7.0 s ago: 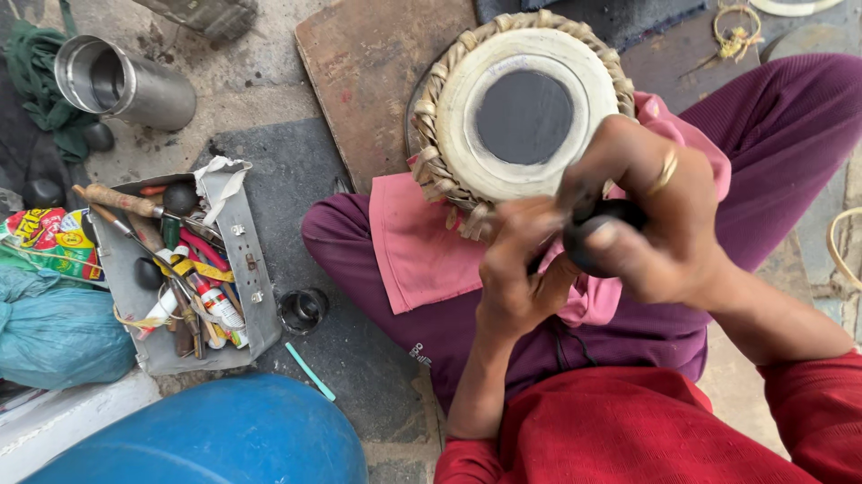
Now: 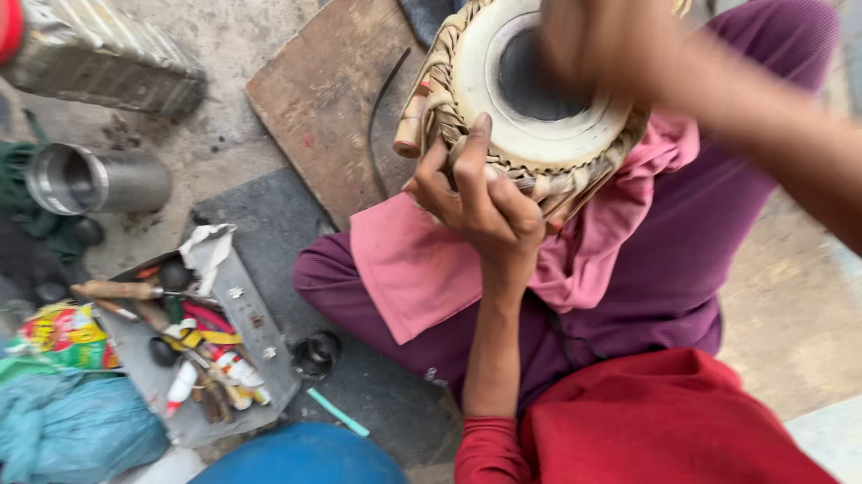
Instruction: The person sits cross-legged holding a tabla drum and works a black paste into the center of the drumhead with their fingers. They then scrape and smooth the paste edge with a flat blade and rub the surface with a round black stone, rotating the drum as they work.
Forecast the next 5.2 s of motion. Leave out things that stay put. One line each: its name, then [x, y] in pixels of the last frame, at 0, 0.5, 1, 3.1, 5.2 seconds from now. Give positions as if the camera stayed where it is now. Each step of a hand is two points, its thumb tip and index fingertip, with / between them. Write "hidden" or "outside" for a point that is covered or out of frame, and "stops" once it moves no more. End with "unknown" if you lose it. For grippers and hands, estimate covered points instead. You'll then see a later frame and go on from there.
tabla drum: [536, 91] [535, 82] [536, 74] [533, 84] [525, 87]
left hand: [496, 163]/[481, 114] [502, 159]/[488, 112] [504, 155]/[494, 105] [496, 157]/[484, 116] [487, 128]/[419, 78]
right hand: [520, 55]/[531, 27] [535, 82]/[546, 51] [552, 50]/[570, 13] [573, 30]/[578, 29] [458, 65]/[471, 43]

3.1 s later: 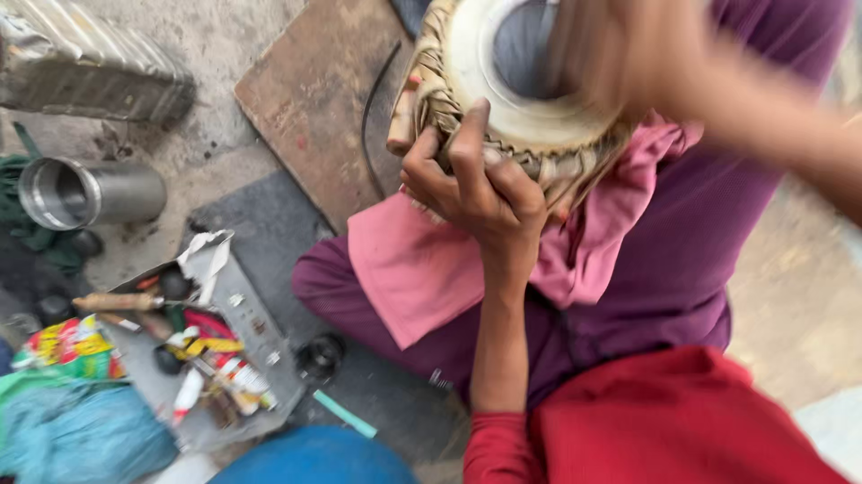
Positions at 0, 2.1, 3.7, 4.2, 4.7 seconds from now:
tabla drum: [528, 78] [520, 82] [495, 94] [512, 102] [515, 93]
left hand: [492, 156]/[479, 113] [481, 127]/[409, 77] [473, 109]/[397, 77] [495, 117]/[454, 75] [495, 118]/[468, 54]
right hand: [568, 18]/[573, 16] [450, 60]/[462, 37] unknown

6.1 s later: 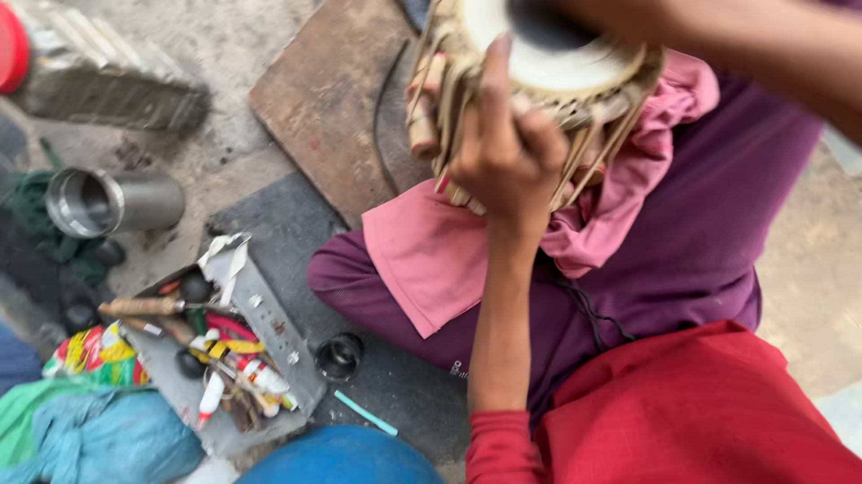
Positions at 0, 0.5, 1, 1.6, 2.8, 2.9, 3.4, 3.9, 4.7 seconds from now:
tabla drum: [545, 65] [530, 56] [517, 69] [518, 76] [511, 96] [478, 130] [482, 129] [468, 127] [456, 131]
round black stone: hidden hidden hidden hidden hidden hidden [494, 41] [451, 192] hidden
left hand: [517, 97]/[501, 47] [504, 107]/[427, 91] [488, 127]/[445, 123] [484, 136]/[458, 143] [428, 179]/[412, 178] [407, 207]/[393, 203] [427, 227]/[383, 211] [491, 180]/[420, 166] [514, 186]/[505, 176]
right hand: [516, 40]/[546, 44] [473, 51]/[504, 48] [452, 37]/[483, 32] [437, 7]/[472, 10] [442, 72]/[458, 64] [418, 34]/[447, 35] outside/[473, 15] outside [538, 33]/[521, 23]

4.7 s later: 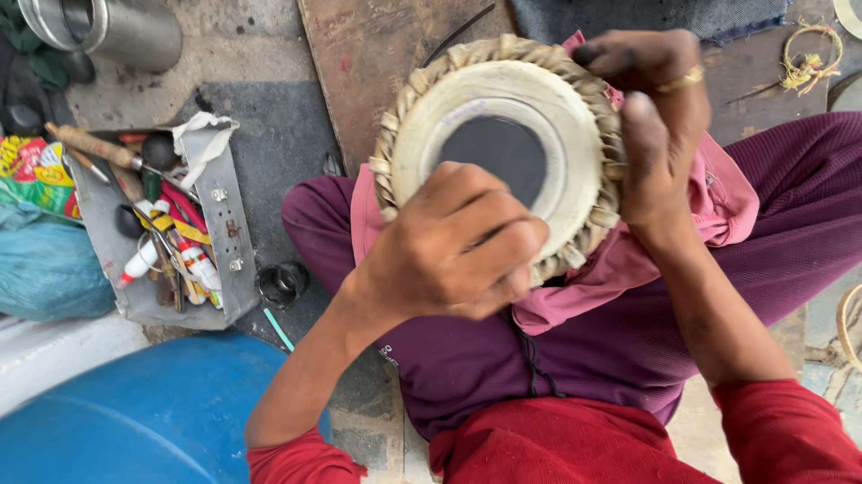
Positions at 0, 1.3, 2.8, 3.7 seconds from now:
tabla drum: [498, 161] [406, 165] [401, 184] [416, 157]
left hand: [526, 250]/[523, 238] [389, 139]/[388, 151] [437, 56]/[417, 58] [444, 39]/[427, 45]
right hand: [634, 102]/[622, 71] [462, 65]/[468, 63] [504, 63]/[499, 25] [531, 53]/[527, 47]

